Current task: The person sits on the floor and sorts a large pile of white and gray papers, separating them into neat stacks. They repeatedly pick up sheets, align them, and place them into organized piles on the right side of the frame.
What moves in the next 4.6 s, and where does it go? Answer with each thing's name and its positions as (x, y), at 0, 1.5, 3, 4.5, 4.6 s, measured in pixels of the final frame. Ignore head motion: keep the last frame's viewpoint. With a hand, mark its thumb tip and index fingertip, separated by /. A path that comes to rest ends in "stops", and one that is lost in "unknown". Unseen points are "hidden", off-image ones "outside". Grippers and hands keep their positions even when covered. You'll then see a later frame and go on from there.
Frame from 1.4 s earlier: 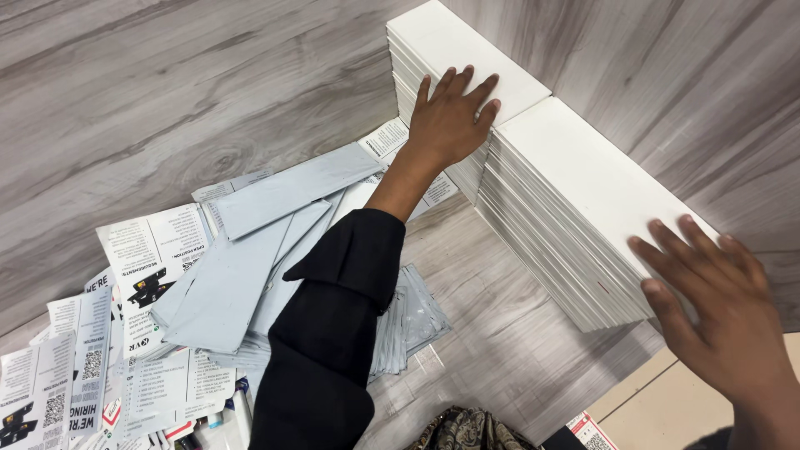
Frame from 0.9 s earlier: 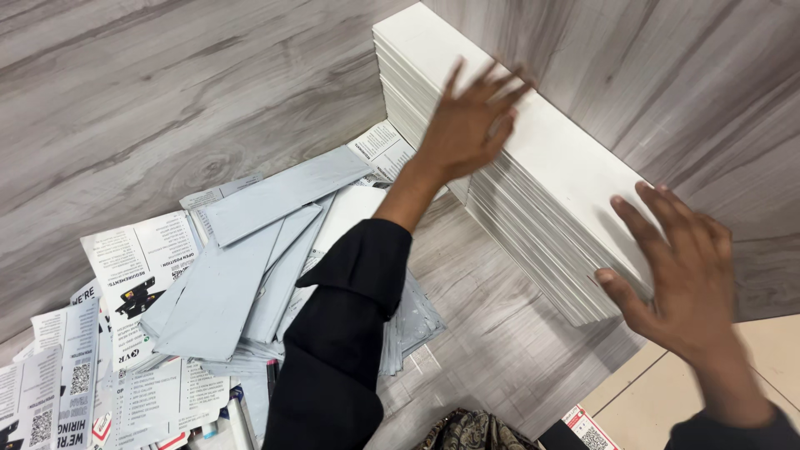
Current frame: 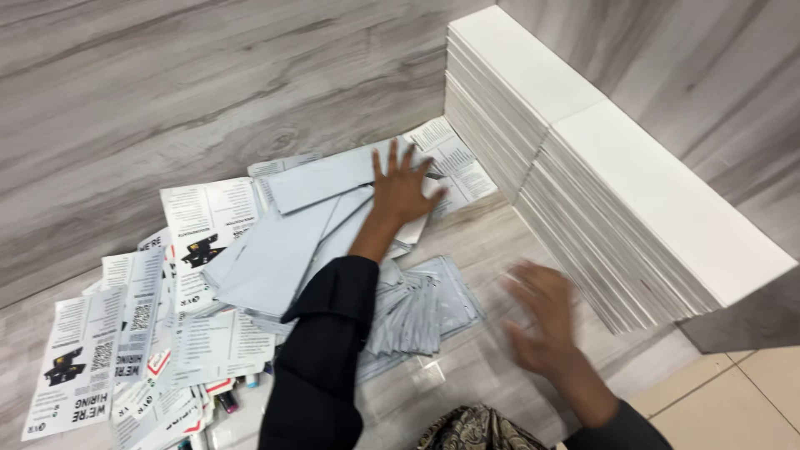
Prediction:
bunch of hiring flyers: (431, 138) (431, 138) (366, 183) (453, 270) (455, 273)
left hand: (443, 191)/(431, 158) (357, 248)/(350, 221) (342, 309)/(322, 265) (458, 332)/(424, 321) (447, 319)/(413, 312)
right hand: (516, 311)/(531, 278) (387, 202)/(399, 175) (379, 196)/(379, 187) (518, 343)/(511, 338) (522, 354)/(521, 357)

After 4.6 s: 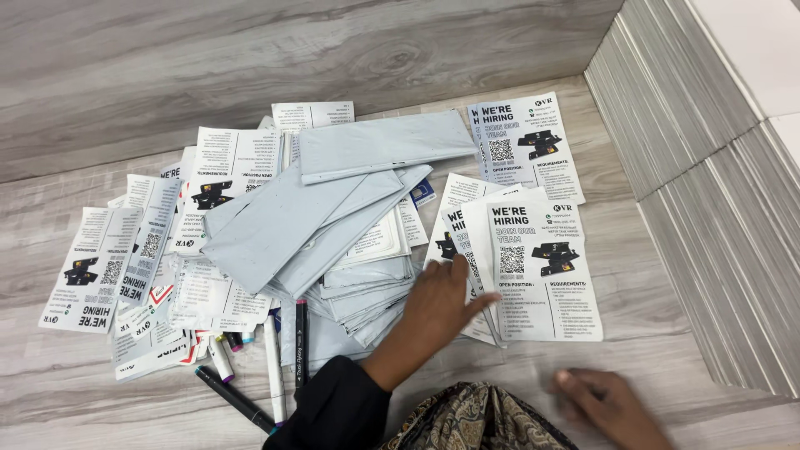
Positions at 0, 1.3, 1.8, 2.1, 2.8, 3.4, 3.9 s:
bunch of hiring flyers: (525, 265) (536, 248) (563, 242) (548, 220) (510, 136) (524, 134) (516, 132)
left hand: (494, 301)/(459, 278) (529, 246)/(480, 208) (528, 241)/(507, 224) (521, 225)/(496, 198) (506, 154)/(475, 139) (507, 148)/(495, 137) (500, 140)/(474, 124)
right hand: (563, 362)/(558, 360) (565, 256)/(574, 228) (585, 251)/(588, 240) (553, 260)/(568, 239) (540, 150)/(562, 147) (555, 143)/(566, 131) (542, 127)/(547, 128)

